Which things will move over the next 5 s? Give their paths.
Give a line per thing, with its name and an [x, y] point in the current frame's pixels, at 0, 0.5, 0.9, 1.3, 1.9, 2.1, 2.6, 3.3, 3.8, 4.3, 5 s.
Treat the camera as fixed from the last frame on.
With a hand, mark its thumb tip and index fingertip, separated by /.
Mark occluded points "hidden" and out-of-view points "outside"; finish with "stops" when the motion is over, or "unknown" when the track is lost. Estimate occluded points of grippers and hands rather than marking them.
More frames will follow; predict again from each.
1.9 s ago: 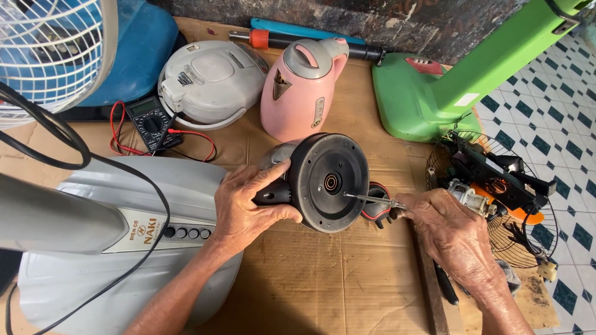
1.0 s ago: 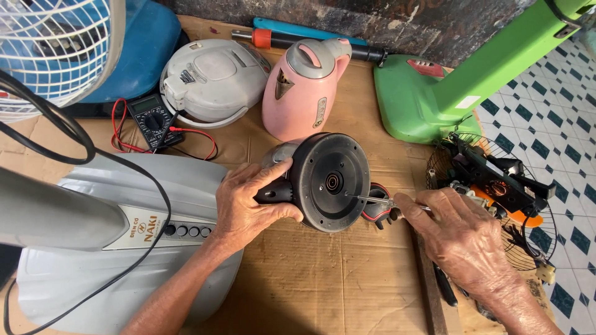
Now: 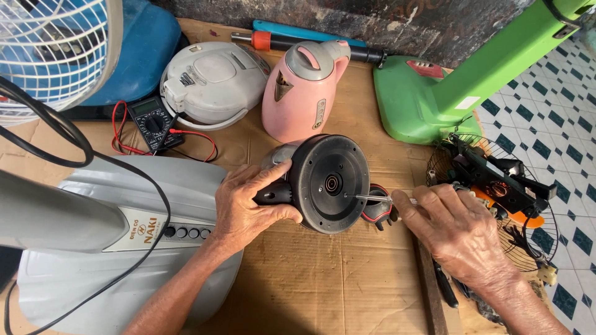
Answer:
thin metal scissors: [388, 199] [374, 203] [376, 202] [374, 202] [379, 206] [377, 205] [381, 206] [377, 210] [381, 207] stops
right hand: [417, 203]/[398, 192] [396, 211]/[383, 200] [421, 204]/[390, 197] [404, 198]/[387, 199] [405, 201]/[390, 200] [409, 202]/[385, 194] [377, 214]/[402, 209] [392, 205]/[388, 203] [422, 198]/[401, 209] [419, 202]/[403, 213] [379, 215]/[420, 216]

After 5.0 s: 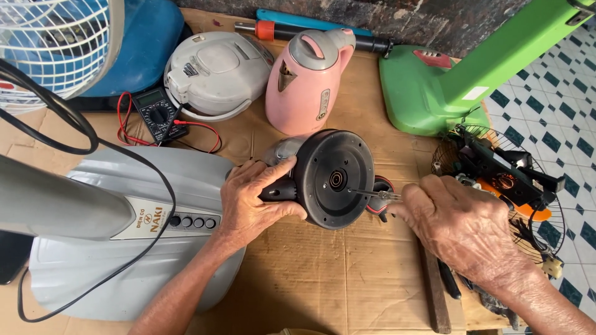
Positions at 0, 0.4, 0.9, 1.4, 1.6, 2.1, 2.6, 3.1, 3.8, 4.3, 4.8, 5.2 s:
right hand: [383, 204]/[423, 206] [386, 206]/[409, 204] [381, 201]/[418, 194] [380, 205]/[432, 208] [409, 205]/[403, 192] [388, 205]/[423, 183] [388, 197]/[406, 177] [383, 207]/[424, 197] [393, 197]/[409, 178] [391, 197]/[441, 199] [387, 193]/[431, 186] [393, 189]/[435, 189]

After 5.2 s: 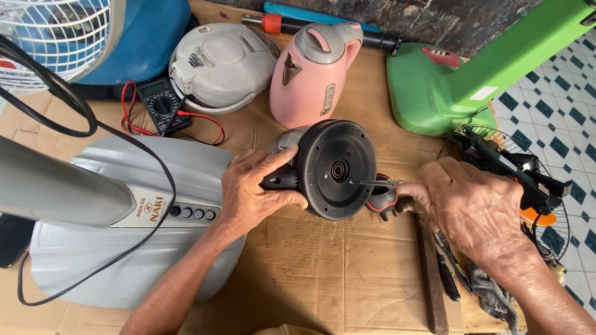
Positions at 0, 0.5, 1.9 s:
right hand: [396, 187]/[440, 188] [390, 186]/[422, 183] [400, 188]/[425, 187]

